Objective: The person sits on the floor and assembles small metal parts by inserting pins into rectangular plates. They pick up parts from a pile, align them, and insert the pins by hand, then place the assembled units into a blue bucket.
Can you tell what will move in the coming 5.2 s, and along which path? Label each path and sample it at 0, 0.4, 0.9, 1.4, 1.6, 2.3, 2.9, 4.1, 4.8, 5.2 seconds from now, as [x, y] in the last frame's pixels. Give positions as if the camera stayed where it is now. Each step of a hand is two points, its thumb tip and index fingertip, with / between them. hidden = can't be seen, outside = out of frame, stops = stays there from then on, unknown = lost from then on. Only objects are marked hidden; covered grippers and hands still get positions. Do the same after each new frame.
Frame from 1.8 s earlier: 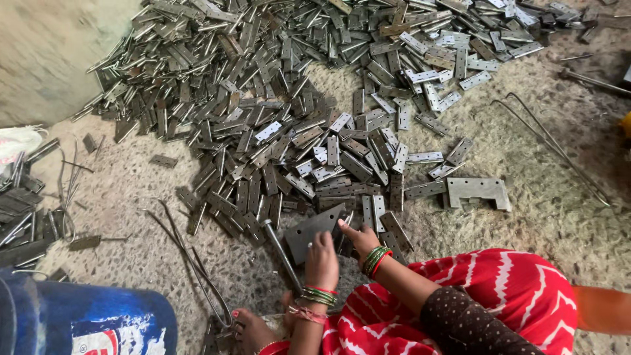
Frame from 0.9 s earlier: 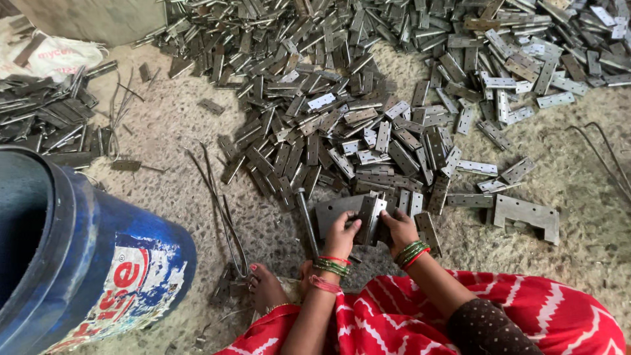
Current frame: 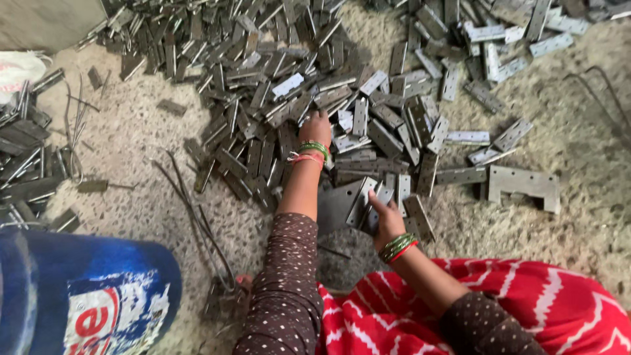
metal hinge with pin: hidden hidden hidden [312, 197] [332, 200] [347, 203] hidden hidden hidden hidden
metal hinge with pin: hidden hidden hidden hidden hidden hidden hidden [336, 211] [328, 210] [324, 203]
left hand: [323, 120]/[321, 116] [311, 136]/[312, 121] [319, 216]/[318, 201] [316, 204]/[319, 197] [333, 214]/[334, 201] [342, 216]/[339, 205] [327, 134]/[324, 133] [329, 209]/[322, 199] [333, 219]/[331, 209] [321, 210]/[316, 204]
right hand: [373, 193]/[375, 195] [371, 192]/[387, 202] [371, 198]/[383, 204] [366, 198]/[386, 206] [365, 199]/[371, 199] [384, 192]/[359, 195] [375, 194]/[374, 193] [368, 196]/[385, 203] [371, 195]/[377, 196] [370, 196]/[374, 196]

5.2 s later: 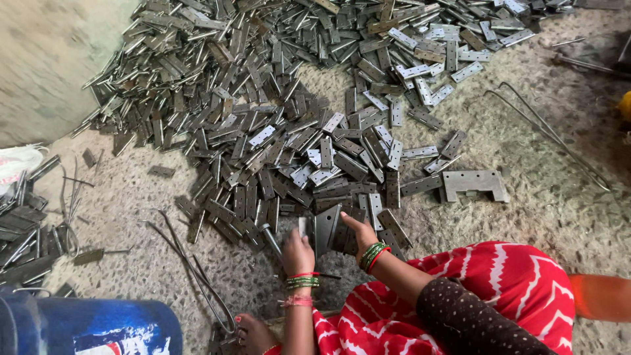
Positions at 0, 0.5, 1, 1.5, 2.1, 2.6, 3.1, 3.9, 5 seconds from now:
metal hinge with pin: [307, 229] [322, 222] hidden hidden hidden hidden hidden hidden hidden
metal hinge with pin: hidden hidden hidden hidden [288, 233] [314, 232] [322, 219] [319, 228] [321, 232]
left hand: [305, 236]/[299, 231] [320, 229]/[315, 224] [332, 221]/[327, 217] [304, 181]/[302, 177] [297, 243]/[296, 219] [305, 245]/[304, 235] [321, 231]/[316, 221] [326, 240]/[315, 228] [308, 234]/[304, 223]
right hand: [344, 213]/[349, 214] [334, 225]/[335, 221] [354, 209]/[339, 211] [349, 210]/[349, 209] [349, 212]/[351, 210] [348, 211]/[346, 210] [338, 217]/[341, 217] [334, 229]/[337, 220] [336, 230]/[335, 223]

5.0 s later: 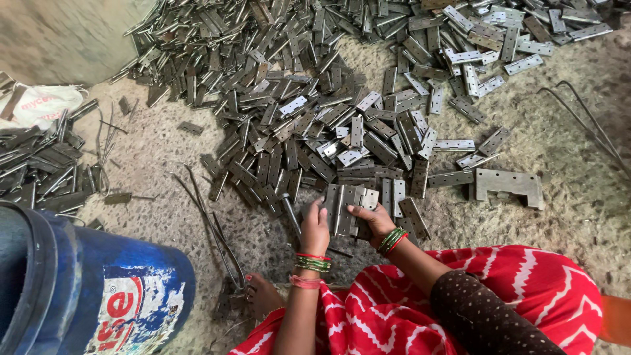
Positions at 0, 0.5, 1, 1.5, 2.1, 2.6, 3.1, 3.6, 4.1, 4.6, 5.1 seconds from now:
stack of metal hinges: [352, 211] [357, 203] [370, 205] [374, 202] [375, 201] [376, 204] [367, 202] [364, 200] [359, 200] [361, 204] [357, 206]
metal hinge with pin: [352, 156] [352, 156] [352, 156] [353, 157] [313, 205] [328, 207] [327, 191] [317, 203] [315, 201] [307, 205] [350, 192]
left hand: [323, 207]/[321, 197] [345, 202]/[335, 193] [346, 157]/[340, 142] [355, 171]/[342, 160] [319, 213]/[318, 202] [328, 213]/[326, 211] [323, 191]/[314, 183] [321, 211]/[323, 201] [311, 205]/[314, 192] [313, 212]/[315, 192] [348, 205]/[342, 191]
right hand: [351, 208]/[352, 201] [375, 187]/[357, 190] [367, 192]/[371, 189] [371, 189]/[377, 188] [371, 188]/[377, 188] [371, 189]/[377, 189] [374, 183]/[366, 184] [364, 186]/[360, 190] [361, 185]/[356, 189] [362, 186]/[358, 191] [360, 191]/[348, 198]

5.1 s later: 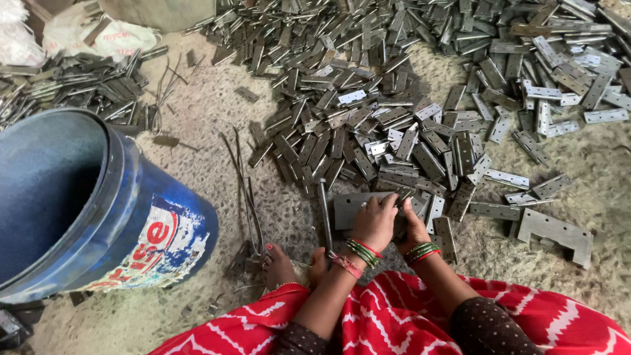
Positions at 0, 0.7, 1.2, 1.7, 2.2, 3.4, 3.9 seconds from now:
stack of metal hinges: [402, 215] [406, 208] [414, 207] [423, 204] [427, 200] [498, 184] [468, 189]
left hand: [395, 210]/[392, 195] [399, 206]/[398, 193] [380, 170]/[379, 162] [396, 178]/[385, 167] [399, 190]/[395, 177] [393, 187]/[393, 188] [380, 196]/[387, 185]
right hand: [408, 201]/[393, 206] [426, 200]/[398, 196] [439, 194]/[421, 189] [444, 191]/[430, 186] [444, 187]/[428, 186] [528, 181]/[509, 168] [488, 179]/[478, 174]

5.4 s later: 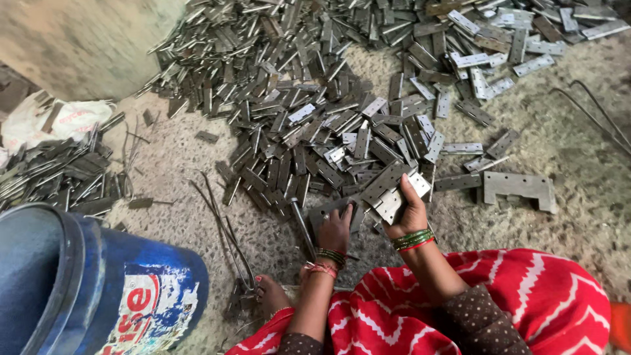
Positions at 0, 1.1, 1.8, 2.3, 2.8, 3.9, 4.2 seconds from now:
stack of metal hinges: [395, 192] [387, 196] [425, 179] [415, 180] [413, 193] [406, 197] [402, 193]
metal hinge with pin: [342, 210] [346, 171] hidden hidden hidden hidden hidden
metal hinge with pin: hidden hidden hidden [359, 138] [346, 218] [315, 187] [319, 181]
left hand: [342, 224]/[349, 206] [350, 197]/[346, 183] [371, 154]/[366, 154] [364, 144]/[364, 145] [341, 229]/[344, 210] [328, 206]/[322, 191] [332, 206]/[326, 192]
right hand: [405, 177]/[396, 177] [409, 185]/[383, 184] [441, 169]/[431, 162] [427, 167]/[418, 163] [422, 179]/[414, 171] [414, 183]/[406, 179] [410, 181]/[402, 176]

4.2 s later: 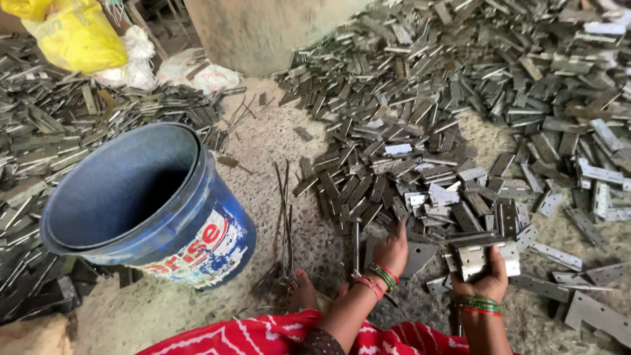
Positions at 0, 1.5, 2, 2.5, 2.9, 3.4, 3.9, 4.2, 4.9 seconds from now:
stack of metal hinges: [481, 256] [458, 258] [454, 255] [454, 248] [440, 256] [409, 244] [406, 245] [407, 245] [411, 247]
long steel bolt: [356, 248] [356, 248] [356, 248] [356, 248] [356, 248] [356, 248] [364, 242] [362, 239] [409, 225]
metal hinge with pin: [399, 211] [449, 232] [447, 238] hidden hidden hidden hidden hidden hidden
left hand: [401, 239]/[401, 224] [451, 239]/[451, 232] [443, 236]/[443, 232] [452, 265]/[453, 248] [434, 271]/[429, 236] [390, 254]/[388, 226] [366, 261]/[359, 249] [367, 256]/[357, 247] [401, 252]/[401, 225]
right hand: [496, 249]/[487, 241] [466, 252]/[457, 246] [464, 249]/[455, 242] [478, 258]/[446, 243] [439, 255]/[435, 254] [393, 254]/[416, 233] [393, 257]/[412, 235] [394, 256]/[413, 235] [398, 259]/[416, 238]

